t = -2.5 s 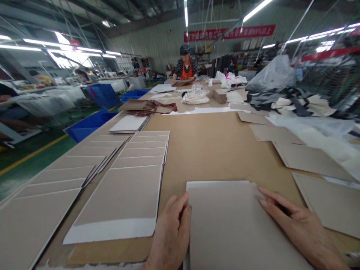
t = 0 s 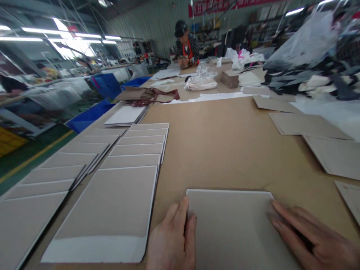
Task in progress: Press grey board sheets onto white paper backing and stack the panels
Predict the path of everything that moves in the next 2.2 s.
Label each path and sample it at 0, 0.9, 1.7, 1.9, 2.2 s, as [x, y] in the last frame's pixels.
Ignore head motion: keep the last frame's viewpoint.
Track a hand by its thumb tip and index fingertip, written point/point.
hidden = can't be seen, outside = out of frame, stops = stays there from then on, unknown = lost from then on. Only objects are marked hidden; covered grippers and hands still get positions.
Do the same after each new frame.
white backing sheet: [229, 191] [229, 191] outside outside [240, 251]
left hand: [188, 217]/[188, 200] [189, 221]/[199, 205] outside/[194, 214] outside/[195, 217] outside/[194, 216]

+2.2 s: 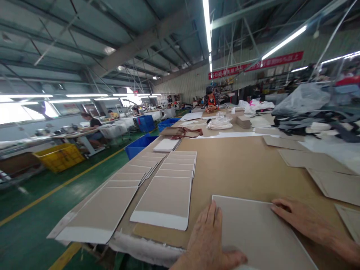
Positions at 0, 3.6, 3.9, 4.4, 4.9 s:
grey board sheet: [253, 234] [164, 203] stops
white backing sheet: [256, 244] [164, 227] stops
grey board sheet: hidden [298, 231] [279, 241] outside [260, 244]
left hand: [246, 261]/[220, 209] [235, 219]/[234, 230] [225, 214]/[222, 226] [229, 240]/[220, 244] [218, 221]/[217, 212]
right hand: [272, 205]/[271, 207] outside outside outside [302, 236]/[296, 226]

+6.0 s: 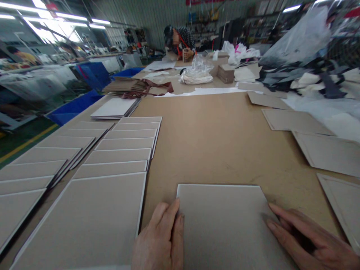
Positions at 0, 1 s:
right hand: [273, 225]/[269, 208] [268, 224]/[261, 207]

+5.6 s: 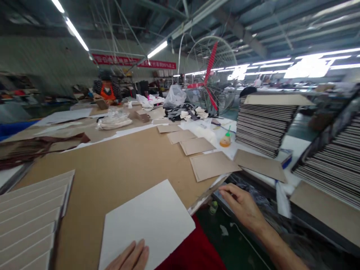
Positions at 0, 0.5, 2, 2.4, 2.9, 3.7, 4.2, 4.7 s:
grey board sheet: [327, 214] [359, 225] [131, 262] outside [126, 235] [129, 213] [133, 211] [134, 210]
right hand: [222, 192]/[218, 196] [315, 222]/[311, 211] [209, 206]/[201, 193] [190, 216]/[192, 203] [175, 192]/[175, 187] [170, 194]/[173, 190] stops

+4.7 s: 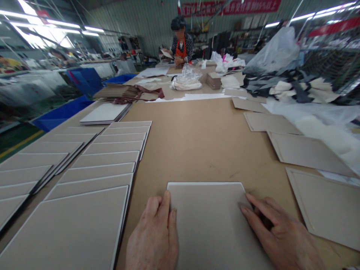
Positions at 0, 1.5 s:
left hand: [169, 210]/[169, 195] [169, 210]/[175, 200]
right hand: [245, 209]/[243, 197] [244, 213]/[236, 201]

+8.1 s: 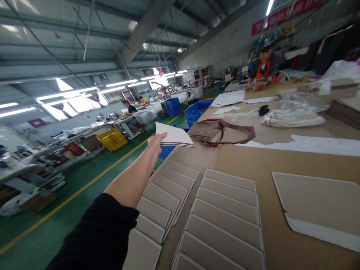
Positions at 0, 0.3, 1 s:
stack of white sheets: [173, 136] [199, 138] hidden
left hand: [163, 129]/[163, 131] [181, 140]/[180, 140] unknown

